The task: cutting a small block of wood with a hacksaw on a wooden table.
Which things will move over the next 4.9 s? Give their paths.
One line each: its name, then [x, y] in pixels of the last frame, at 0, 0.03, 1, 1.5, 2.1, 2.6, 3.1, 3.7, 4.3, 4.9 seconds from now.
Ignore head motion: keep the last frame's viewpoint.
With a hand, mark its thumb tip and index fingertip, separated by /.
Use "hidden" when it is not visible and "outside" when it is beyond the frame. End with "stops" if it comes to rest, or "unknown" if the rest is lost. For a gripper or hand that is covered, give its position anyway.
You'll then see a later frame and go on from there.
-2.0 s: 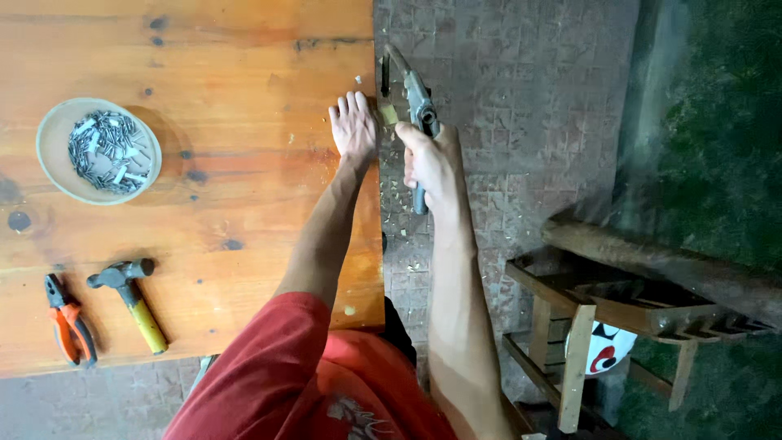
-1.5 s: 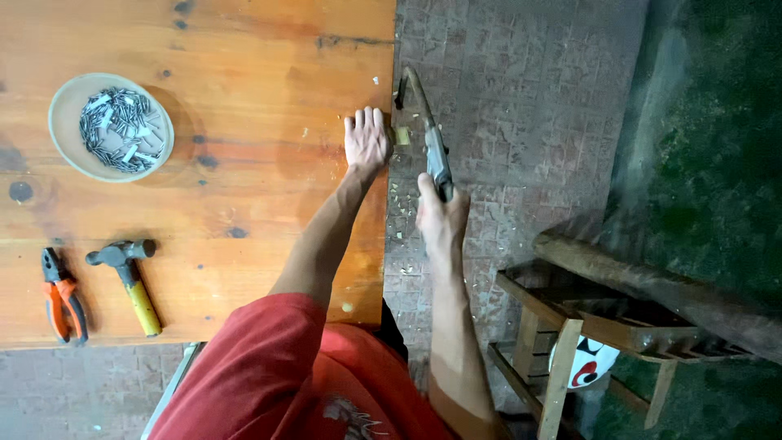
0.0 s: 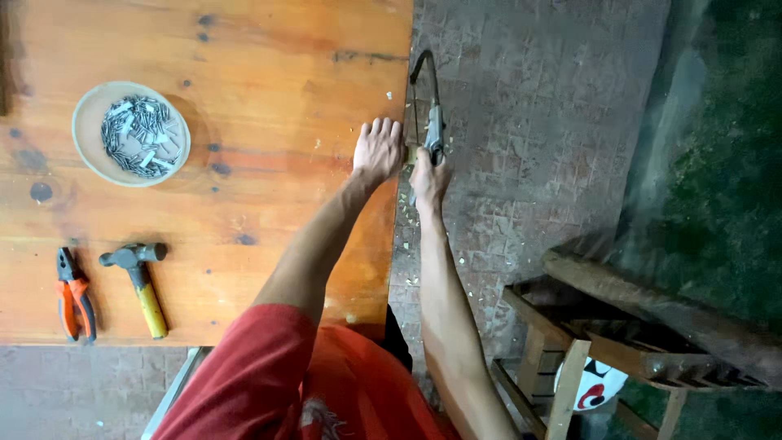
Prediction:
hacksaw with gray handle: [434, 117] [433, 116] [434, 113] [440, 177] [431, 133] [435, 137] [442, 168] [437, 119] [443, 170] [436, 121]
right hand: [421, 147]/[414, 167] [420, 150]/[414, 170] [417, 150]/[416, 166] [422, 219]/[419, 239] [412, 155]/[414, 178] [426, 146]/[426, 158] [422, 211]/[424, 232] [421, 137]/[420, 153] [424, 209]/[424, 242] [421, 144]/[422, 160]

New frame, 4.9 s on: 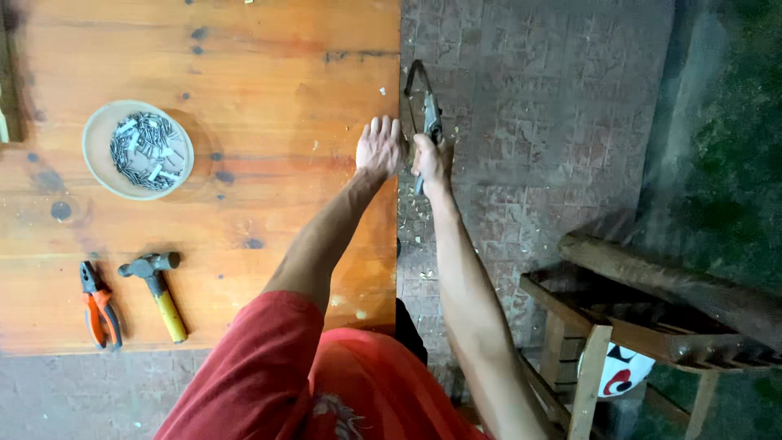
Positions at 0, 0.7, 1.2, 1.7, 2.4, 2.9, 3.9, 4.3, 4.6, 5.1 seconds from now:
hacksaw with gray handle: [430, 111] [442, 140] [434, 117] [425, 117] [437, 127] [430, 155] [430, 153] [436, 185] [434, 148] [436, 116]
right hand: [416, 136]/[419, 153] [430, 171]/[435, 191] [419, 134]/[434, 148] [412, 141]/[416, 159] [418, 164]/[421, 188] [411, 201]/[414, 220] [411, 202]/[411, 223] [416, 234]/[416, 257] [416, 194]/[414, 218] [421, 165]/[422, 183]

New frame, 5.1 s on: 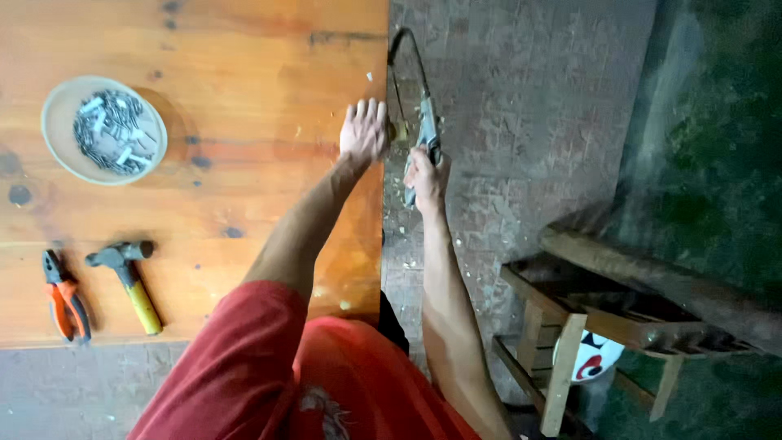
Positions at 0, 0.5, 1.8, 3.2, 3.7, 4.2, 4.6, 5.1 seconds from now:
hacksaw with gray handle: [426, 110] [429, 159] [424, 108] [441, 141] [435, 159] [437, 175] [432, 164] [417, 102]
left hand: [380, 135]/[382, 111] [389, 132]/[383, 121] [390, 138]/[385, 126] [387, 124]/[385, 115] stops
right hand: [410, 160]/[411, 179] [409, 209]/[410, 230] [401, 147]/[403, 161] [425, 188]/[429, 214] [421, 213]/[424, 239] [420, 231]/[424, 260] [412, 219]/[415, 251] [405, 139]/[404, 160]

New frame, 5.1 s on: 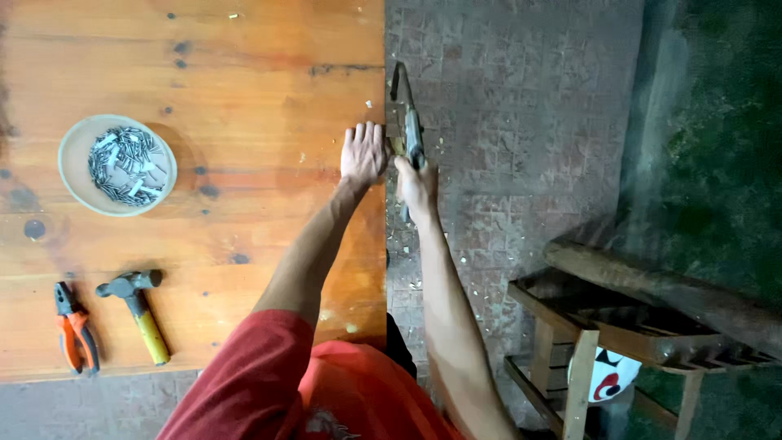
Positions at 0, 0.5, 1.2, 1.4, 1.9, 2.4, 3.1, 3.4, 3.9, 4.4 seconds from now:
hacksaw with gray handle: [412, 125] [413, 121] [413, 117] [412, 113] [425, 160] [413, 117] [431, 158] [415, 126] [412, 148] [417, 140]
right hand: [401, 160]/[401, 180] [395, 165]/[397, 180] [402, 141]/[404, 157] [402, 144]/[403, 162] [411, 194]/[416, 208] [396, 135]/[405, 148] [414, 191]/[421, 210] [398, 148]/[410, 163] [394, 197]/[397, 215] [400, 166]/[409, 180]

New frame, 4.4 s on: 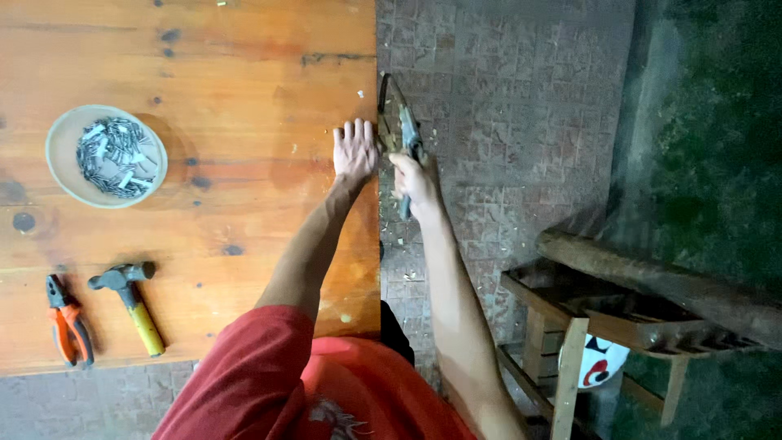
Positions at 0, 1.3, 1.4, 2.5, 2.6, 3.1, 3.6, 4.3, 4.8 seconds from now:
hacksaw with gray handle: [408, 128] [404, 114] [402, 116] [409, 151] [407, 154] [417, 146] [411, 140] [409, 125] [413, 163]
right hand: [391, 155]/[400, 168] [391, 143]/[396, 159] [389, 150]/[392, 168] [396, 194]/[400, 211] [402, 194]/[395, 214] [424, 176]/[405, 209] [415, 174]/[399, 205] [416, 153]/[395, 184] [394, 205]/[395, 210]

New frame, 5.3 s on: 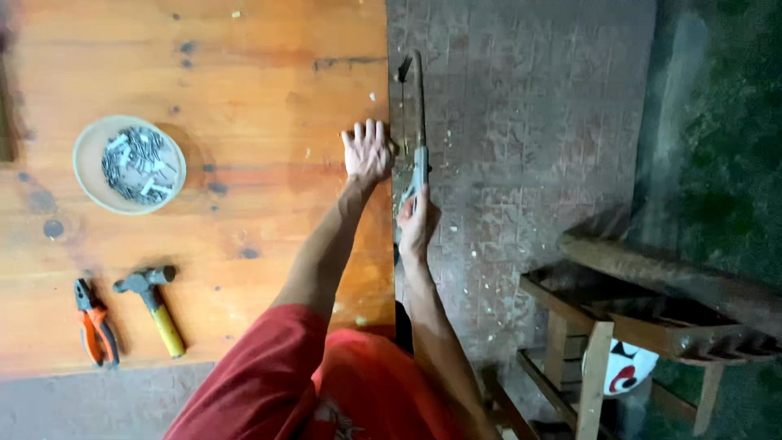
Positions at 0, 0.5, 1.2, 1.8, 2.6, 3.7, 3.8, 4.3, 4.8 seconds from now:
hacksaw with gray handle: [420, 150] [420, 148] [426, 170] [425, 173] [423, 149] [434, 127] [439, 132] [446, 159] [438, 172]
right hand: [424, 189]/[405, 222] [431, 187]/[410, 215] [435, 208]/[413, 237] [433, 203]/[411, 233] [430, 181]/[410, 216] [451, 141]/[429, 166] [464, 145]/[441, 170] [471, 190]/[445, 221] [456, 210]/[428, 242]

